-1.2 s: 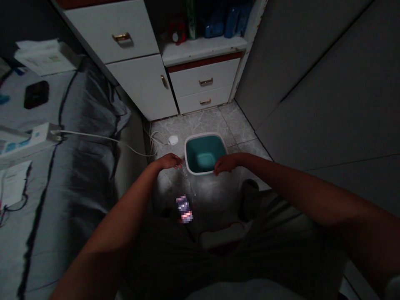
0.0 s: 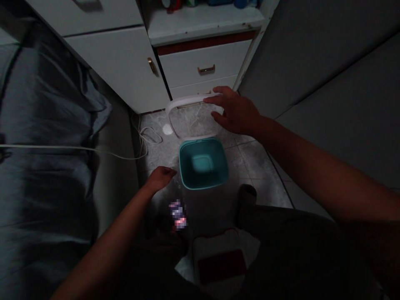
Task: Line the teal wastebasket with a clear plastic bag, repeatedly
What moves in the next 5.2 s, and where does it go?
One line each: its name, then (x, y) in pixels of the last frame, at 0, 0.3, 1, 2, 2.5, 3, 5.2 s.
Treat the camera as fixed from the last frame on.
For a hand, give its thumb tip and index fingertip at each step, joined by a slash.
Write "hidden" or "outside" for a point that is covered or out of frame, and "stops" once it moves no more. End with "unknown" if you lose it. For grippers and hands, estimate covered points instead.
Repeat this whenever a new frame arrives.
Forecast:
clear plastic bag: (203, 203) (203, 202) (206, 203) hidden (217, 251) (226, 247) (198, 163)
left hand: (175, 172)/(175, 177) (173, 177)/(172, 176) (179, 170)/(171, 166) unknown
right hand: (211, 114)/(205, 100) (220, 121)/(211, 104) (228, 168)/(233, 174) unknown

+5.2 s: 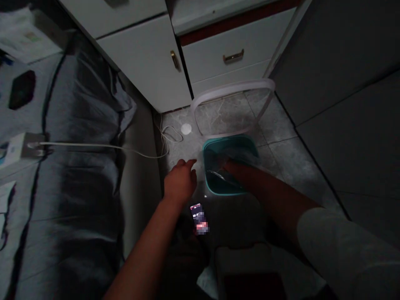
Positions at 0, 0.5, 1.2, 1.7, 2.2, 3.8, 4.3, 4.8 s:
clear plastic bag: (225, 165) (224, 168) (230, 170) (231, 169) (234, 171) (231, 168) (230, 166) (229, 165)
left hand: (194, 172)/(196, 161) (185, 171)/(187, 163) (197, 170)/(203, 158) (202, 167)/(203, 165) (202, 172)/(202, 168) (200, 153)/(198, 157) (201, 144)/(201, 150) (190, 125)/(195, 129)

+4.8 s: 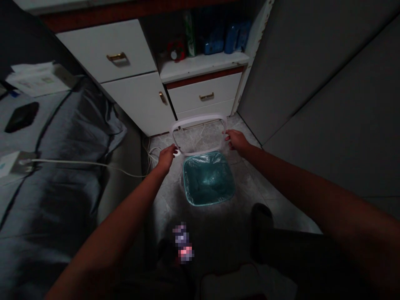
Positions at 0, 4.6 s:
white wastebasket rim ring: (200, 135) (208, 178)
left hand: (173, 144)/(178, 148) (188, 186)/(183, 169)

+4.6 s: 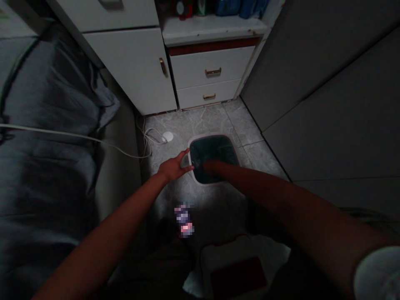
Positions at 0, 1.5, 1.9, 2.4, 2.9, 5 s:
clear plastic bag: hidden (223, 163) (223, 163) (223, 163) (223, 163) (213, 159)
white wastebasket rim ring: (214, 159) (257, 180) (257, 180) (220, 163) (223, 159) (210, 111)

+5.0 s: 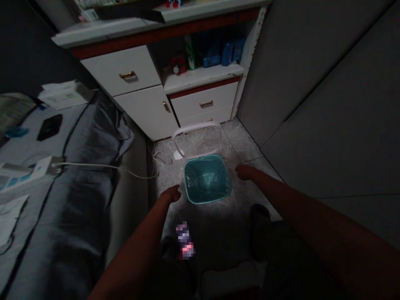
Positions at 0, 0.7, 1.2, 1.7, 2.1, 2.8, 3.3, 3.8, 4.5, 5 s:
clear plastic bag: (208, 178) (202, 189) (207, 218) (212, 282) (217, 232) (210, 213) (206, 215) (205, 220) (213, 222) (212, 235)
white wastebasket rim ring: (198, 140) (198, 140) (198, 140) (198, 140) (198, 140) (198, 140) (198, 140) (207, 170) (205, 178) (206, 187)
left hand: (178, 193)/(179, 186) (160, 200)/(158, 199) unknown
right hand: (240, 175)/(235, 172) (244, 167)/(237, 169) (341, 245)/(291, 208) (339, 253)/(267, 189) (248, 215)/(247, 208) (240, 183)/(239, 179) (228, 145)/(228, 134) (230, 169)/(224, 163) (230, 190)/(230, 190) (217, 172)/(227, 176)

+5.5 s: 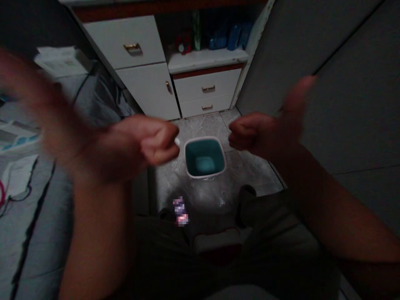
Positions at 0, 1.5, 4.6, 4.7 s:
clear plastic bag: (208, 193) (206, 190) (218, 184) (221, 186)
white wastebasket rim ring: (205, 157) hidden (208, 125) (208, 125)

